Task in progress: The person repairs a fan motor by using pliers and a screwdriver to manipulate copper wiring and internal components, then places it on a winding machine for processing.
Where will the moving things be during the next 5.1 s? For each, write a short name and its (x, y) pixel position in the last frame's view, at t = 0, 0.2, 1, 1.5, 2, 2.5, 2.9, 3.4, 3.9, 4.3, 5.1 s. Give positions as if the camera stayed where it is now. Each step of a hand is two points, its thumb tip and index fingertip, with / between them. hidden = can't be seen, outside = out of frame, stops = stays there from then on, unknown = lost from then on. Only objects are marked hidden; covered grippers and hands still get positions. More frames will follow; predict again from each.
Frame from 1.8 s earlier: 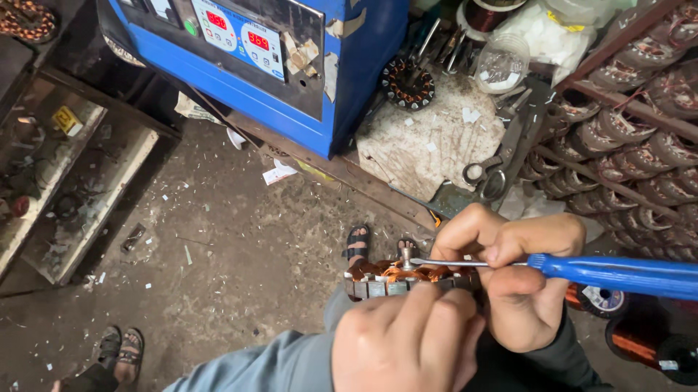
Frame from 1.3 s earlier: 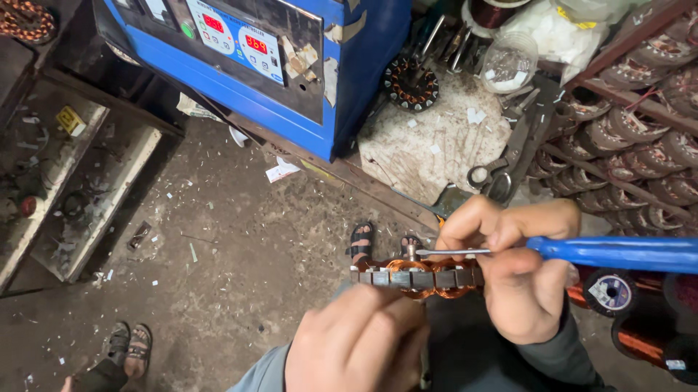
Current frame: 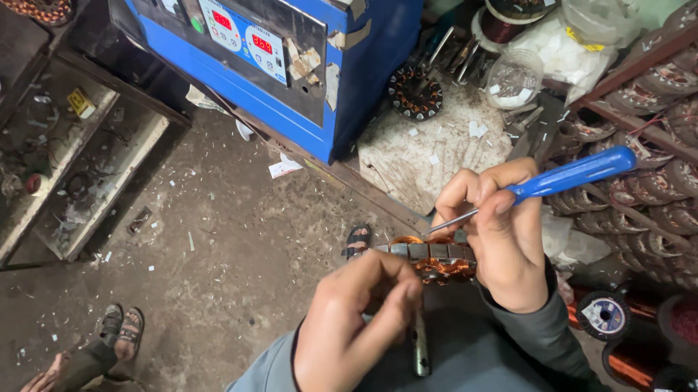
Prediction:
copper-wound fan stator with steel shaft: (428, 261) (427, 260) (389, 277) (330, 249) (249, 214) (334, 204) (352, 202) (378, 219) (371, 171) (409, 140) (388, 237)
blue-handled screwdriver: (529, 191) (525, 189) (506, 213) (421, 182) (363, 150) (489, 98) (452, 161) (415, 150) stops
left hand: (410, 284)/(409, 288) (390, 252)/(399, 262) (379, 241)/(374, 235) (317, 223)/(317, 214) (195, 230)/(197, 195) (325, 216)/(317, 192) (334, 206)/(333, 183) (340, 228)/(340, 204) (320, 179)/(285, 141) (358, 254)/(312, 188) (361, 247)/(354, 242)
right hand: (498, 204)/(482, 191) (498, 204)/(483, 195) (487, 216)/(474, 210) (409, 179)/(413, 181) (363, 147)/(367, 149) (481, 102)/(459, 122) (440, 160)/(448, 167) (397, 143)/(353, 178) (408, 171)/(378, 182) (405, 163)/(390, 160) (436, 216)/(427, 181)

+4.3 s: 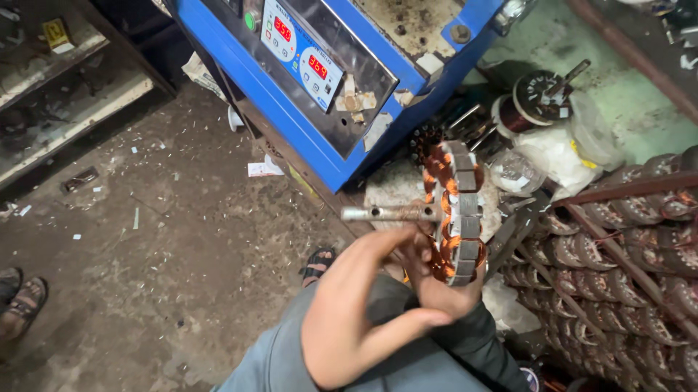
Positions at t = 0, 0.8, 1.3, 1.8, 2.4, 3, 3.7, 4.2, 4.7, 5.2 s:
copper-wound fan stator with steel shaft: (455, 212) (440, 304) (431, 310) (432, 306) (437, 307) (439, 309) (434, 314) (434, 313) (433, 310) (435, 315)
left hand: (427, 320)/(397, 247) (428, 312)/(412, 302) (416, 319)/(393, 273) (405, 313)/(395, 288) (415, 308)/(397, 286) (420, 313)/(410, 301) (429, 322)/(423, 288) (430, 324)/(413, 292) (423, 324)/(414, 283) (418, 327)/(413, 277)
right hand: (448, 231)/(432, 224) (492, 297)/(469, 256) (483, 320)/(469, 287) (476, 326)/(470, 289) (495, 325)/(471, 296) (516, 315)/(478, 300) (525, 318)/(484, 305) (520, 313)/(482, 302) (517, 316)/(479, 305) (516, 320)/(475, 308)

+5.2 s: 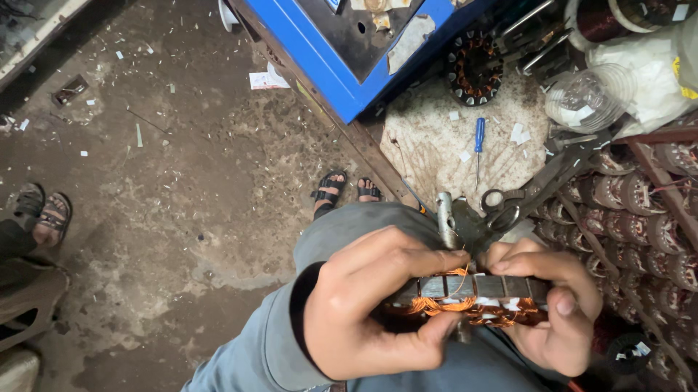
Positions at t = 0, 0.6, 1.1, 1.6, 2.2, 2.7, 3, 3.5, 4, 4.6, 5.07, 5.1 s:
copper-wound fan stator with steel shaft: (467, 294) (466, 291) (459, 347) (454, 364) (453, 359) (486, 336) (465, 275) (454, 260) (453, 252) (449, 237) (452, 215) (453, 214)
left hand: (449, 324)/(449, 262) (439, 327)/(432, 276) outside/(455, 335) outside/(448, 350) (418, 380)/(436, 349) (425, 330)/(465, 347) (372, 274)/(424, 265) (380, 266)/(379, 259) (383, 264)/(382, 257) (372, 218)/(379, 203) (428, 227)/(417, 180) (428, 229)/(419, 181)
right hand: (568, 301)/(512, 274) (579, 298)/(511, 274) (565, 375)/(519, 323) outside/(512, 352) (554, 375)/(519, 360) (570, 324)/(502, 301) (479, 272)/(484, 262) (477, 247)/(479, 246) (493, 244)/(483, 241) (495, 224)/(480, 226) (499, 211)/(485, 213) (506, 216)/(495, 214)

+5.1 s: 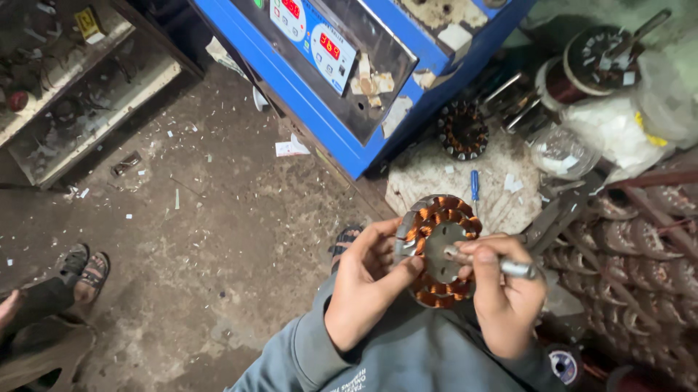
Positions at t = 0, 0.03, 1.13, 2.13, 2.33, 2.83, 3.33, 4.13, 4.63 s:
copper-wound fan stator with steel shaft: (441, 252) (441, 250) (449, 267) (441, 255) (441, 259) (454, 250) (448, 243) (456, 244) (457, 242)
left hand: (419, 263)/(410, 222) (419, 264)/(411, 222) (431, 288)/(419, 248) (423, 266)/(403, 236) (422, 270)/(403, 240) (433, 261)/(422, 237) (394, 223)/(398, 237) (411, 232)/(421, 218) (406, 229)/(416, 223)
right hand: (481, 247)/(471, 249) (485, 250)/(478, 249) (479, 275)/(481, 266) (491, 294)/(482, 278) (516, 213)/(496, 202) (480, 192)/(454, 213) (485, 192)/(469, 215) (496, 195)/(476, 211) (500, 194)/(475, 209)

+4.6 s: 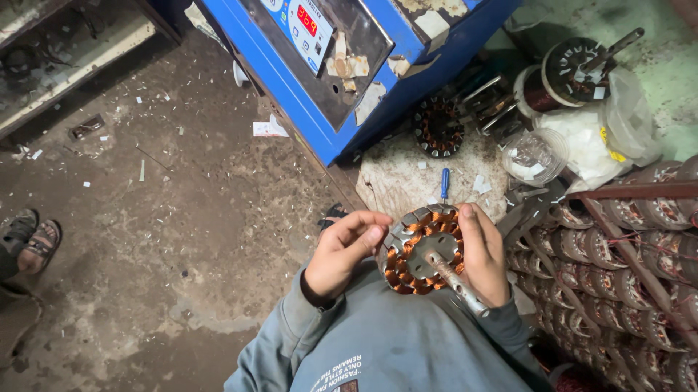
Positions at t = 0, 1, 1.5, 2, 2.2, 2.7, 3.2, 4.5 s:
left hand: (375, 234)/(386, 228) (378, 243)/(380, 253) (386, 250)/(378, 243) (384, 257)/(385, 250) (397, 262)/(395, 258) (400, 261)/(391, 249) (394, 262)/(381, 229) (379, 254)/(377, 249)
right hand: (469, 206)/(445, 219) (465, 207)/(456, 229) (468, 212)/(457, 229) (459, 212)/(448, 225) (453, 213)/(447, 221) (459, 216)/(449, 229) (454, 214)/(445, 224) (456, 212)/(447, 223)

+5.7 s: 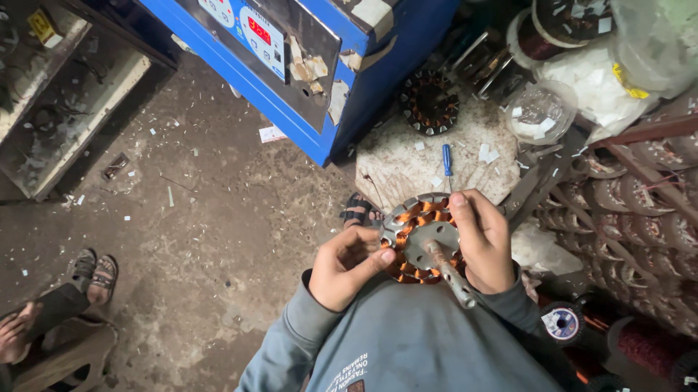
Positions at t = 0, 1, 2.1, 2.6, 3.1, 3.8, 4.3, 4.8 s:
copper-wound fan stator with steel shaft: (425, 240) (437, 200) (443, 175) hidden hidden hidden hidden hidden
left hand: (386, 256)/(385, 241) (425, 205)/(407, 178) outside outside outside outside outside outside
right hand: (456, 196)/(448, 213) (458, 185)/(450, 180) (489, 150)/(502, 153) unknown

